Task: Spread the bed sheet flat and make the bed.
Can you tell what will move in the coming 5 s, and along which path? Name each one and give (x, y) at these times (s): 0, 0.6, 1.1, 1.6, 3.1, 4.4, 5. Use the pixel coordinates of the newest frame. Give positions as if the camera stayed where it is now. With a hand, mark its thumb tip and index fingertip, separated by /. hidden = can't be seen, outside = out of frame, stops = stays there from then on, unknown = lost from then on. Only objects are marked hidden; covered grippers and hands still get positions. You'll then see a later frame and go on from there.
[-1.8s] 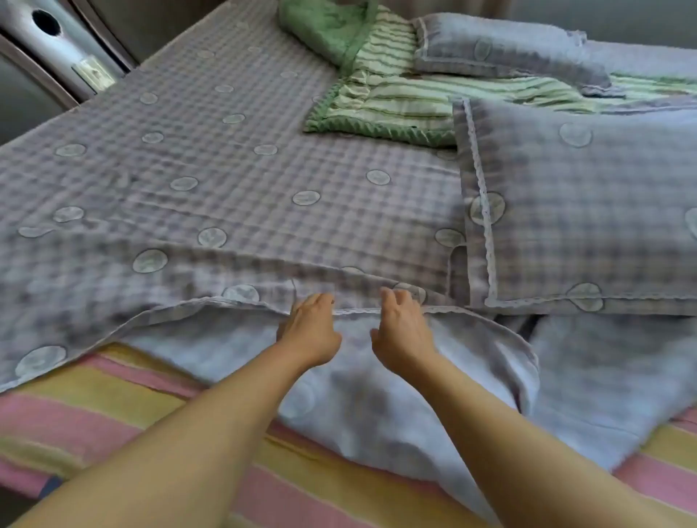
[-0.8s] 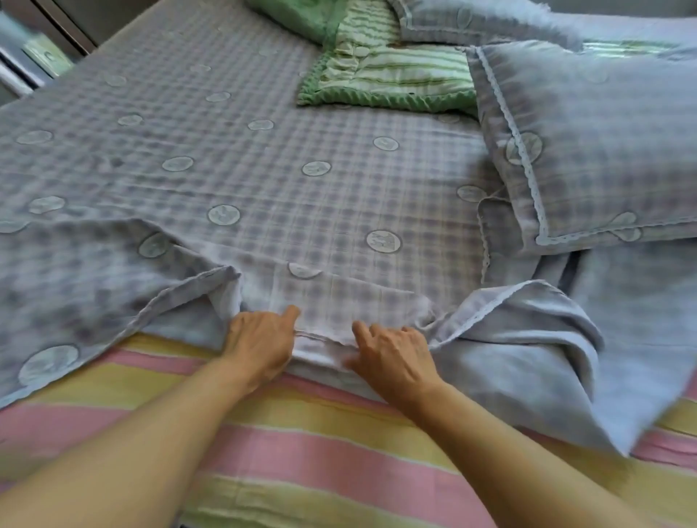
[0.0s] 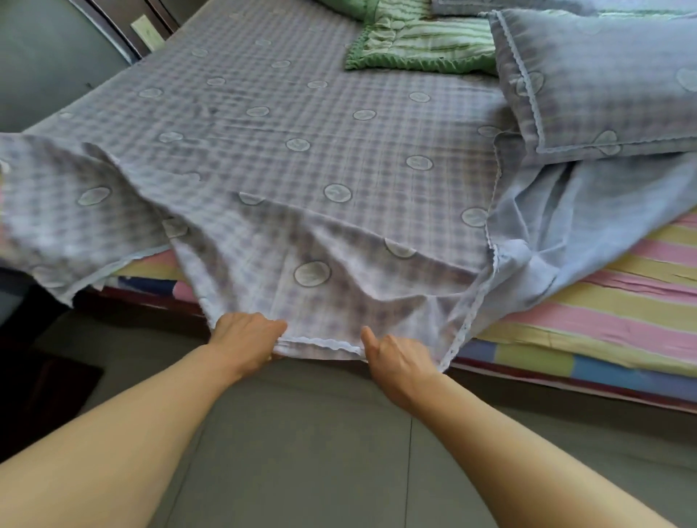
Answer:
lilac plaid bed sheet: (327, 180) (249, 190) (206, 153) (169, 142) outside (56, 152) (187, 164)
left hand: (274, 339)/(276, 323) (227, 390)/(239, 365) (113, 300)/(120, 285) (76, 272)/(80, 255) outside outside (136, 278)/(158, 237)
right hand: (382, 341)/(370, 329) (245, 402)/(279, 384) (121, 307)/(154, 296) (93, 278)/(89, 260) outside outside (185, 291)/(185, 242)

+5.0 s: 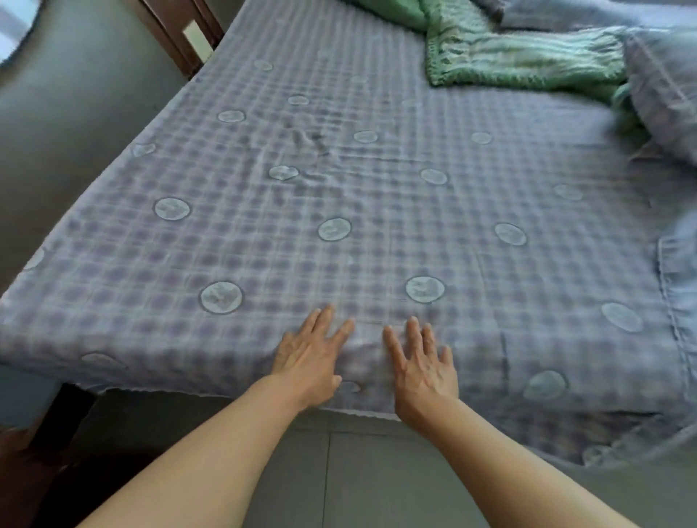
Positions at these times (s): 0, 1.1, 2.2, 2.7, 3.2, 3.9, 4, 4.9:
lilac plaid bed sheet: (381, 218) (378, 202) stops
lilac plaid pillow with lace trim: (667, 93) (667, 93) (667, 93) (667, 93) (667, 93) (667, 93) (667, 93) outside
left hand: (341, 370)/(352, 312) outside outside outside outside outside outside (689, 81)/(667, 47)
right hand: (406, 379)/(388, 315) outside outside outside outside outside outside (679, 134)/outside

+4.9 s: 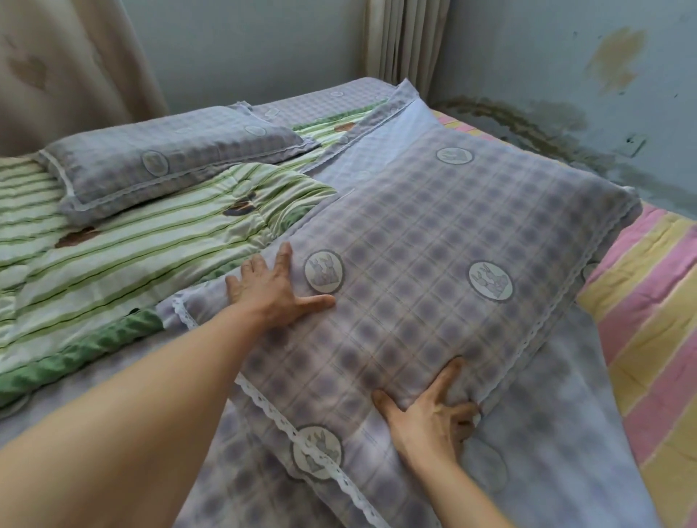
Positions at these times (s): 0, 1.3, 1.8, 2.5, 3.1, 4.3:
lilac plaid pillow with lace trim: (419, 294) (371, 339) (229, 487) hidden hidden hidden
left hand: (334, 297)/(283, 238) (202, 353)/(220, 354) outside unknown
right hand: (373, 385)/(466, 359) (444, 449)/(437, 447) outside unknown

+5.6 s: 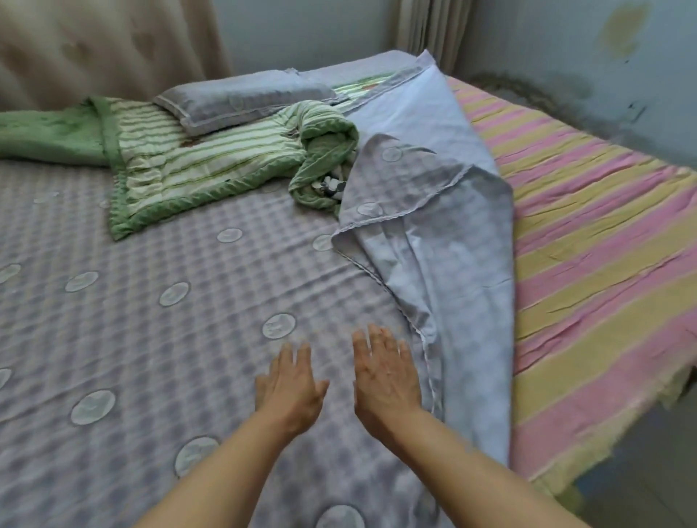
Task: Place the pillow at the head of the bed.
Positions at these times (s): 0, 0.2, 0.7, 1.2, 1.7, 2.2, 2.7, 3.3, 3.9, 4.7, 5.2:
lilac plaid bed sheet: (261, 288) (261, 288) (261, 288) (261, 288) (368, 219) (421, 222) (500, 222) (593, 224) outside outside outside
left hand: (327, 370)/(306, 334) (399, 342)/(379, 305) (409, 257)/(395, 232) (409, 232)/(394, 217) (413, 229)/(396, 215) (489, 240)/(483, 228) (581, 250)/(574, 243) (686, 251)/(671, 243) outside outside outside
right hand: (360, 371)/(357, 318) (422, 344)/(422, 295) (437, 260)/(434, 222) (437, 223)/(426, 197) (432, 211)/(418, 201) (506, 210)/(489, 199) (587, 218)/(567, 208) (679, 240)/(650, 234) outside outside outside

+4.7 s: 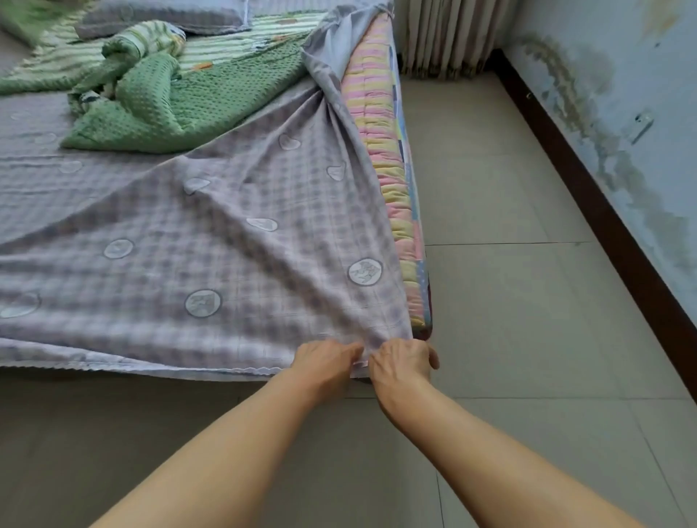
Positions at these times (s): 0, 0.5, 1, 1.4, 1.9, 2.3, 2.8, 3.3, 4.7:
lilac plaid bed sheet: (207, 229) (214, 218) (235, 192) (265, 165) (251, 150) (207, 164) (199, 162) (238, 143) (357, 116)
left hand: (339, 361)/(352, 349) (356, 348)/(358, 345) (363, 246)/(362, 235) (388, 187)/(368, 186) (334, 151)/(327, 147) (300, 158)/(305, 161) (314, 138)/(286, 153) (333, 134)/(319, 139) (469, 173)/(454, 170)
right hand: (399, 361)/(396, 356) (383, 348)/(380, 332) (385, 257)/(388, 248) (393, 181)/(391, 175) (376, 148)/(359, 137) (338, 149)/(319, 134) (316, 131)/(295, 121) (334, 128)/(335, 121) (461, 129)/(434, 137)

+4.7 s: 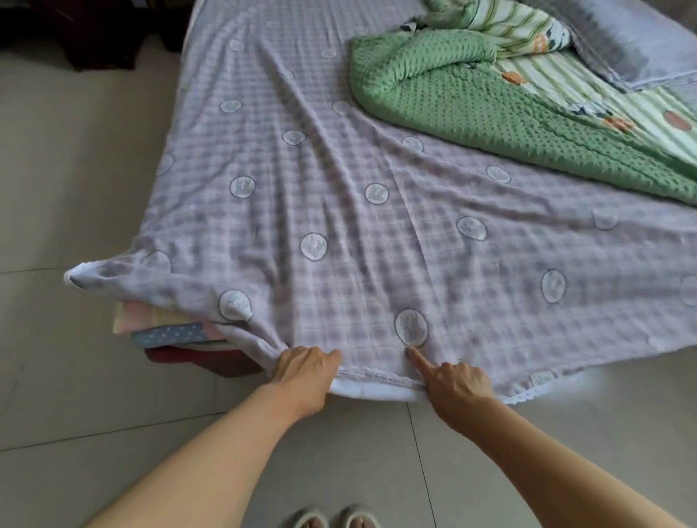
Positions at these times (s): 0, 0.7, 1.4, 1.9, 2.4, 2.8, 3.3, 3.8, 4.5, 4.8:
lilac plaid bed sheet: (359, 207) (326, 215) (281, 206) (283, 211) (284, 192) (274, 185) (241, 193) (240, 194) (271, 192) (286, 187)
left hand: (317, 378)/(329, 358) (247, 352)/(260, 336) (179, 438)/(166, 415) (121, 451)/(140, 426) (144, 341)/(142, 306) (113, 317)/(101, 304) (100, 331)/(98, 337) (113, 326)/(92, 322) (171, 302)/(157, 265) (230, 299)/(214, 275)
right hand: (434, 373)/(406, 331) (322, 386)/(304, 375) (224, 425)/(189, 400) (224, 418)/(226, 385) (229, 345)/(213, 304) (162, 333)/(139, 297) (162, 337)/(117, 306) (150, 344)/(119, 307) (209, 318)/(195, 269) (306, 300)/(317, 255)

